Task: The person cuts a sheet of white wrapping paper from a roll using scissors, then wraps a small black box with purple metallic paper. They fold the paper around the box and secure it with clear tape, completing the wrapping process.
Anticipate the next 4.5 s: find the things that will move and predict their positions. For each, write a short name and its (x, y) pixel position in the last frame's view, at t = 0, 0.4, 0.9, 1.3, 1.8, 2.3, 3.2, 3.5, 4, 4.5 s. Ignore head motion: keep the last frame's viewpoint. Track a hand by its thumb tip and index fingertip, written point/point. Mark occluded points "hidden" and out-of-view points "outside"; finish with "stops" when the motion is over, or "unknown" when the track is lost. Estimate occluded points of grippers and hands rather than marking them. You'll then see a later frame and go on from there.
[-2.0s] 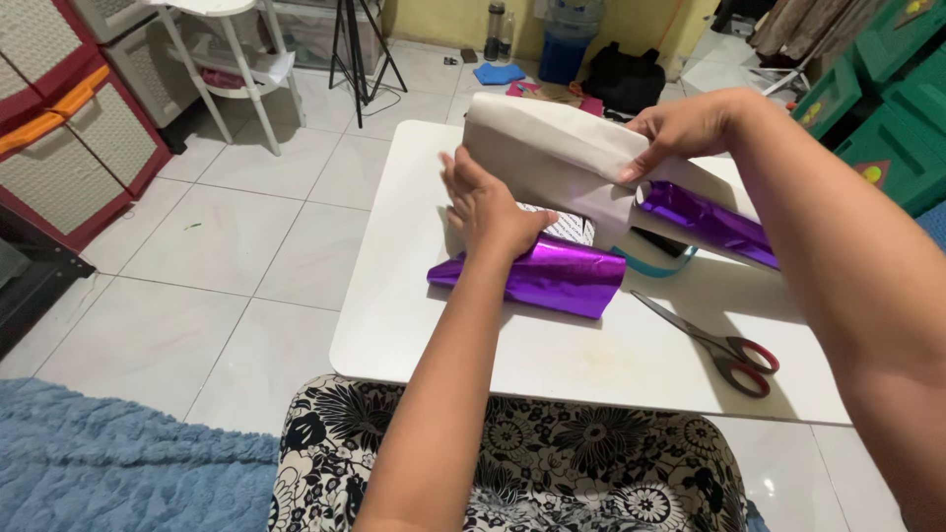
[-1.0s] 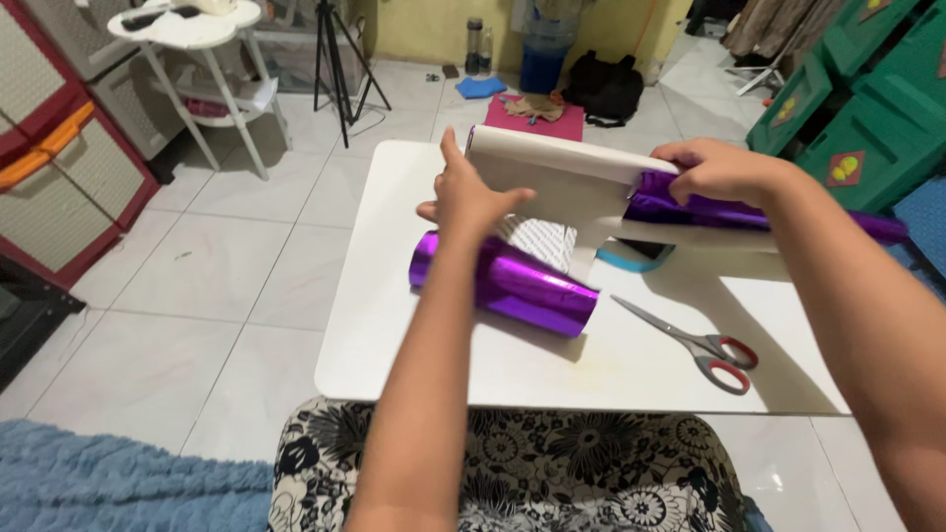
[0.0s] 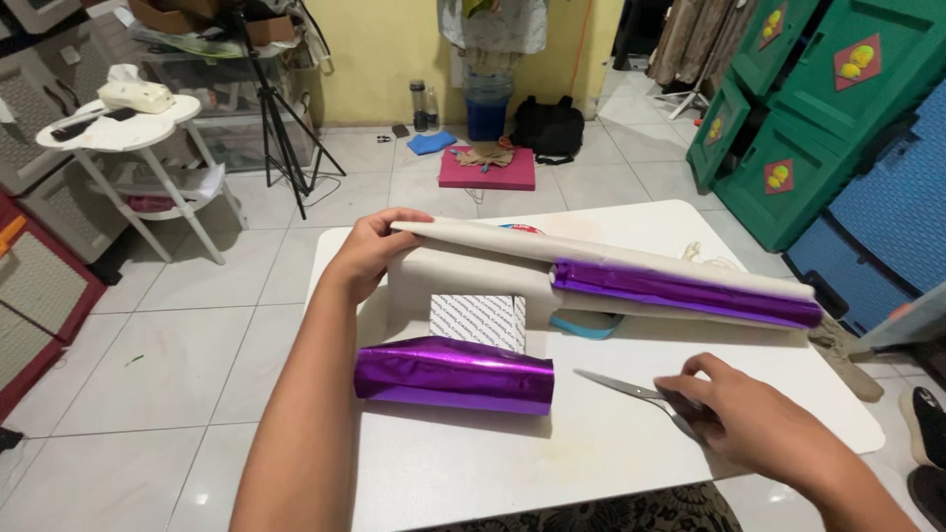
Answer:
roll of purple metallic wrapping paper: (613, 269) (584, 259) (542, 244) (587, 260) (608, 276) (604, 276) (588, 256) (591, 252) (579, 259) (599, 237)
gray and red scissors: (658, 396) (674, 366) (552, 273) (617, 285) (665, 261) (625, 256) (645, 268) (645, 256) (599, 275) (634, 274)
left hand: (420, 240)/(428, 221) (412, 223)/(406, 217) (412, 216)/(405, 210) (428, 227)/(433, 224) (428, 226)/(437, 234) (425, 226)/(439, 235) (416, 226)/(424, 219) (422, 215)/(429, 211) (480, 222)/(520, 172) (549, 198)/(548, 196)
right hand: (691, 430)/(665, 389) (668, 388)/(653, 352) (557, 295)/(546, 273) (646, 311)/(608, 301) (719, 261)/(669, 275) (659, 251)/(638, 269) (669, 288)/(631, 274) (667, 272)/(632, 258) (650, 312)/(612, 267) (670, 304)/(632, 272)

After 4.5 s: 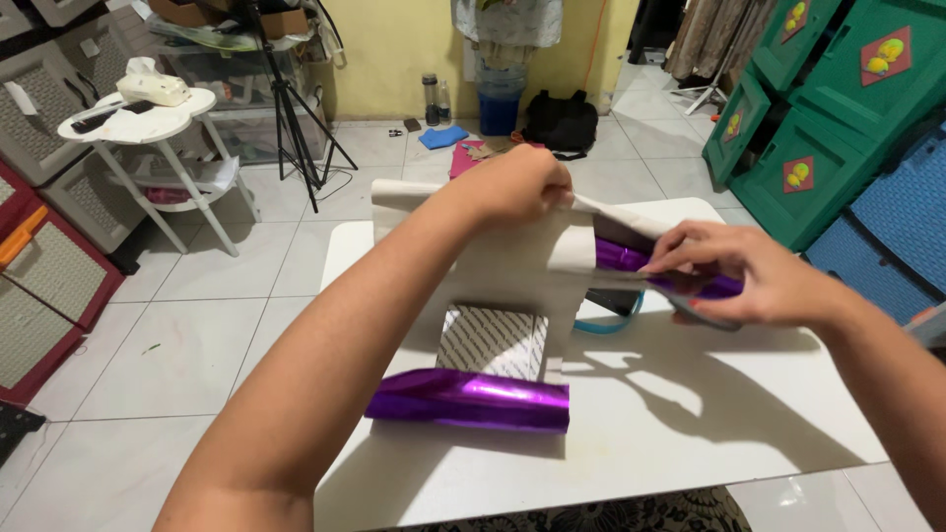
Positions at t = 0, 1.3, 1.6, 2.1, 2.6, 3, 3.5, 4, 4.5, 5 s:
roll of purple metallic wrapping paper: (613, 239) (629, 253) (629, 249) (630, 252) (626, 251) (626, 250) (630, 238) (624, 241) (616, 239) (615, 245)
gray and red scissors: (650, 279) (664, 218) (669, 213) (664, 219) (644, 221) (633, 223) (645, 221) (642, 221) (630, 216) (624, 222)
left hand: (563, 200)/(563, 197) (569, 196)/(572, 193) (570, 192)/(571, 189) (568, 197)/(570, 197) (577, 199)/(578, 196) (577, 199)/(578, 196) (435, 160)/(348, 163) (427, 191)/(417, 204) (417, 207)/(423, 160) (434, 228)/(435, 162)
right hand: (686, 310)/(648, 276) (701, 236)/(668, 228) (716, 222)/(679, 215) (697, 227)/(670, 228) (680, 239)/(653, 229) (672, 244)/(642, 232) (679, 240)/(656, 231) (676, 237)/(651, 227) (665, 227)/(640, 221) (658, 235)/(634, 227)

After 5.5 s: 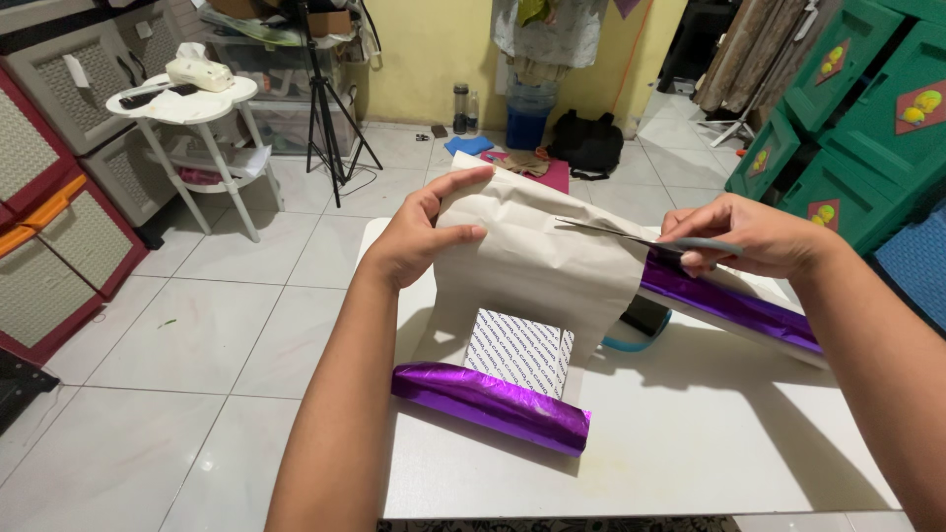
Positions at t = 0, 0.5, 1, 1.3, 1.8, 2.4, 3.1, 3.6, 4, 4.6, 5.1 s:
roll of purple metallic wrapping paper: (665, 275) (665, 275) (666, 280) (666, 281) (666, 282) (664, 283) (668, 286) (675, 286) (675, 288) (683, 291) (686, 299)
gray and red scissors: (650, 242) (654, 245) (647, 245) (644, 244) (641, 242) (630, 239) (631, 240) (618, 234) (614, 236) (604, 238) (597, 241)
left hand: (482, 236)/(490, 172) (485, 239)/(493, 175) (488, 243)/(497, 177) (489, 241)/(497, 176) (491, 244)/(501, 177) (491, 241)/(501, 174) (498, 238)/(501, 177) (505, 243)/(511, 181) (505, 240)/(509, 177) (514, 247)/(520, 183) (479, 231)/(489, 173)
right hand: (684, 260)/(659, 251) (688, 263)/(662, 253) (676, 259)/(653, 251) (674, 259)/(651, 251) (671, 256)/(650, 249) (657, 254)/(636, 244) (657, 257)/(642, 246) (646, 249)/(630, 247) (644, 254)/(624, 244) (630, 255)/(616, 249) (620, 260)/(605, 254)

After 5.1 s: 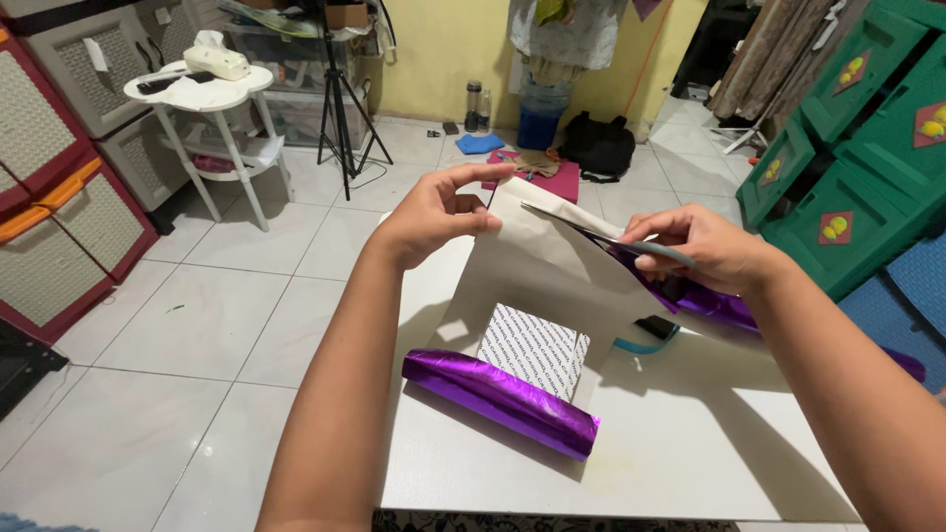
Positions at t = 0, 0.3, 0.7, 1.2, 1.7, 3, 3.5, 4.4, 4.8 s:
roll of purple metallic wrapping paper: (702, 303) (696, 301) (698, 301) (703, 305) (699, 310) (708, 295) (687, 288) (792, 87) (718, 100)
sheet of purple metallic wrapping paper: hidden hidden hidden hidden (514, 382) (459, 345) (466, 358) stops
gray and red scissors: (613, 241) (608, 243) (594, 240) (589, 245) (755, 222) (700, 415) (707, 417) (690, 308) (661, 282)
small black box: (656, 327) (656, 327) (656, 327) (656, 327) (656, 327) (656, 327) (656, 327) (657, 301) (641, 290)
white patterned box: (534, 350) (534, 350) (534, 350) (534, 350) (534, 350) (471, 327) stops
left hand: (498, 226)/(510, 168) (492, 233)/(510, 173) (499, 236)/(517, 183) (493, 239)/(519, 184) (472, 274)/(497, 218) (517, 359)/(489, 311) (636, 282)/(642, 263) (645, 138)/(648, 87) (622, 156)/(609, 97)
right hand: (637, 261)/(622, 254) (635, 266)/(619, 257) (616, 259)/(601, 252) (611, 264)/(596, 256) (775, 254)/(769, 231) (727, 334)/(732, 302) (690, 430)/(730, 390) (662, 325)/(695, 299) (628, 309)/(671, 284)

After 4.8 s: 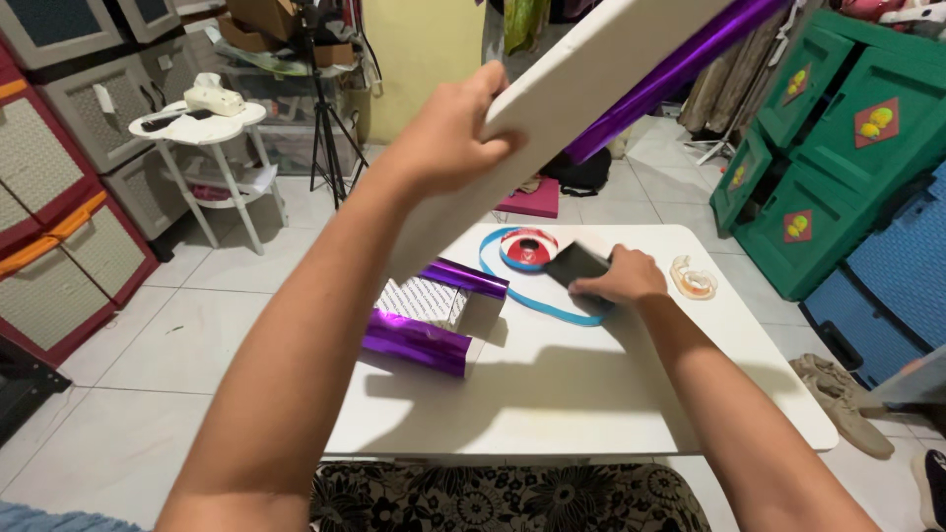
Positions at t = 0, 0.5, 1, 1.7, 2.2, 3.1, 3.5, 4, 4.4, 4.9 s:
roll of purple metallic wrapping paper: (591, 96) (755, 276) (701, 358) (693, 384) (711, 371) (680, 378) (723, 367) (722, 373) (749, 391) (760, 388)
gray and red scissors: (609, 269) outside (725, 355) (754, 383) (785, 437) (781, 449) (645, 358) (644, 362) (652, 361) (718, 385)
small black box: (581, 270) outside (684, 313) (721, 342) (751, 359) (748, 375) (614, 365) (606, 361) (615, 355) (673, 307)
left hand: (518, 141)/(503, 96) (699, 282)/(697, 282) (652, 412)/(646, 366) (582, 413)/(564, 365) (594, 315)/(602, 307) (601, 441)/(609, 422) (552, 397)/(570, 382) (542, 358)/(496, 334) (552, 371)/(560, 308) (547, 360)/(558, 303)
right hand: (576, 291)/(617, 270) outside (675, 308)/(676, 342) (719, 341)/(708, 359) (749, 349)/(735, 371) (726, 385)/(758, 359) (616, 400)/(631, 342) (617, 401)/(619, 324) (622, 396)/(630, 321) (724, 286)/(622, 300)

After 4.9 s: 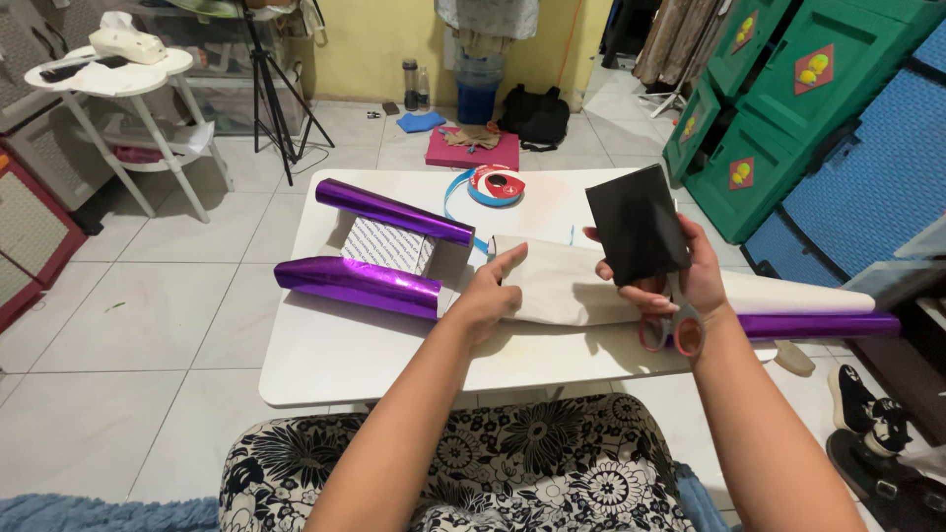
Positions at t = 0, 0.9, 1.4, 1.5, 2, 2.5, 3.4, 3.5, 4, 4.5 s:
roll of purple metallic wrapping paper: (709, 303) (645, 288) (656, 278) (656, 276) (664, 273) (681, 278) (687, 273) (689, 267) (678, 258) (679, 271)
gray and red scissors: (674, 303) (659, 313) (642, 323) (649, 323) (592, 275) (634, 293) (625, 269) (625, 263) (672, 331) (659, 330)
small black box: (637, 225) (668, 200) (540, 279) (544, 271) (549, 267) (540, 260) (561, 277) (562, 271) stops
left hand: (518, 299)/(525, 245) (515, 302)/(522, 243) (512, 256)/(503, 249) (521, 264)/(493, 242) (556, 300)/(525, 245) (525, 260)/(513, 234) (557, 329)/(511, 268) (560, 326)/(513, 275) (545, 295)/(554, 280) (539, 289)/(548, 276)
right hand: (679, 209)/(587, 232) (716, 209)/(670, 250) (558, 305)/(556, 263) (556, 302)/(555, 261) (581, 286)/(585, 259) (586, 271)/(591, 262) (590, 271)/(603, 268) (602, 269)/(614, 267) (657, 293)/(660, 273) (626, 280)/(634, 266)

